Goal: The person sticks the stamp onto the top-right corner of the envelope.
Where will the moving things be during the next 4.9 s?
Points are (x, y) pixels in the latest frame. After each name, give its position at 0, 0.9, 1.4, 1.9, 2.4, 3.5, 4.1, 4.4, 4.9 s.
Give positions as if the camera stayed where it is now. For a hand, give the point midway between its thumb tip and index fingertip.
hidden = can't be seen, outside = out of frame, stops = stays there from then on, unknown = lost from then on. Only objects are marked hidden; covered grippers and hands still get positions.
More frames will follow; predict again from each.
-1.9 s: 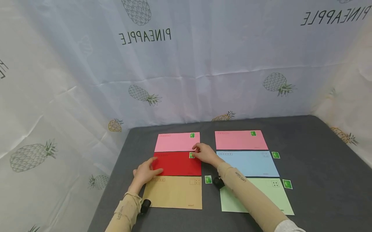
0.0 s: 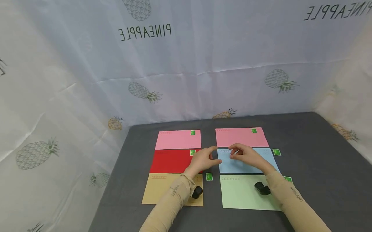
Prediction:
green postage stamp: (277, 152) (277, 152) (277, 152) (276, 151) (277, 152) (277, 151) (278, 150) (276, 150) (266, 151)
left hand: (221, 156) (225, 160) stops
right hand: (230, 154) (263, 153) (278, 152) (279, 153) (280, 154) (281, 154) (282, 153) (278, 151) (269, 150)

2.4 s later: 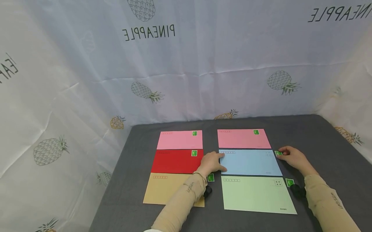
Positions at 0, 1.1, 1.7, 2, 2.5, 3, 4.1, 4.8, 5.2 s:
green postage stamp: (279, 153) (279, 153) (280, 152) (278, 152) (268, 153) (266, 153) stops
right hand: (282, 156) (283, 156) (285, 155) (280, 153) (271, 152) (270, 151) (268, 152) stops

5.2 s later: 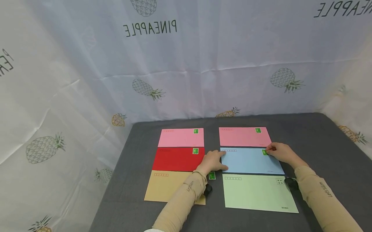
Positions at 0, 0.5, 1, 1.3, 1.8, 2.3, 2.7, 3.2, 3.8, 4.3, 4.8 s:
left hand: (228, 162) (228, 161) (228, 160) (227, 159) (224, 156) (216, 156) (201, 156) (188, 161) (170, 167) (161, 177) (158, 181)
right hand: (270, 154) (270, 152) (270, 151) (270, 150) (263, 147) (252, 150) (242, 153) (230, 158) (219, 165) (211, 172) (209, 174)

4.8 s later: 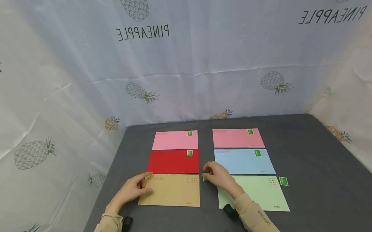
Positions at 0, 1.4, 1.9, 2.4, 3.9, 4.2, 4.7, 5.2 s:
green postage stamp: (206, 178) (206, 177) (206, 179) (200, 179) (190, 179) stops
right hand: (203, 175) (206, 179) (205, 179) (201, 178) (190, 178) stops

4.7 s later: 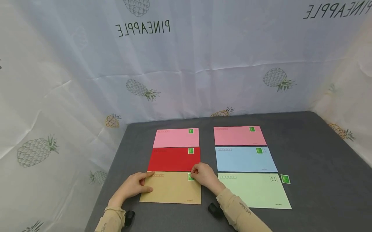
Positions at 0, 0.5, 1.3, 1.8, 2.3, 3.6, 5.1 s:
left hand: (152, 183) (152, 183) (152, 183) (154, 182) (162, 176) (218, 179) (228, 194)
right hand: (191, 178) (191, 179) (191, 177) (191, 178) (194, 176) (246, 173) (288, 171)

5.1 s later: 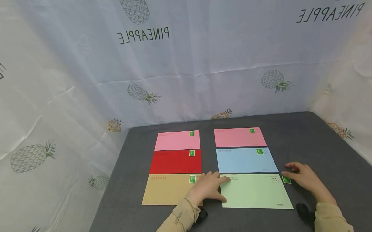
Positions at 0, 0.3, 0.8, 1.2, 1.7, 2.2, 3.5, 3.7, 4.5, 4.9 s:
green postage stamp: (286, 179) (286, 179) (286, 178) (283, 174) (284, 175) (284, 175) (268, 177) stops
right hand: (288, 171) (288, 172) (288, 174) (287, 174) (289, 174) (289, 176) (272, 180) stops

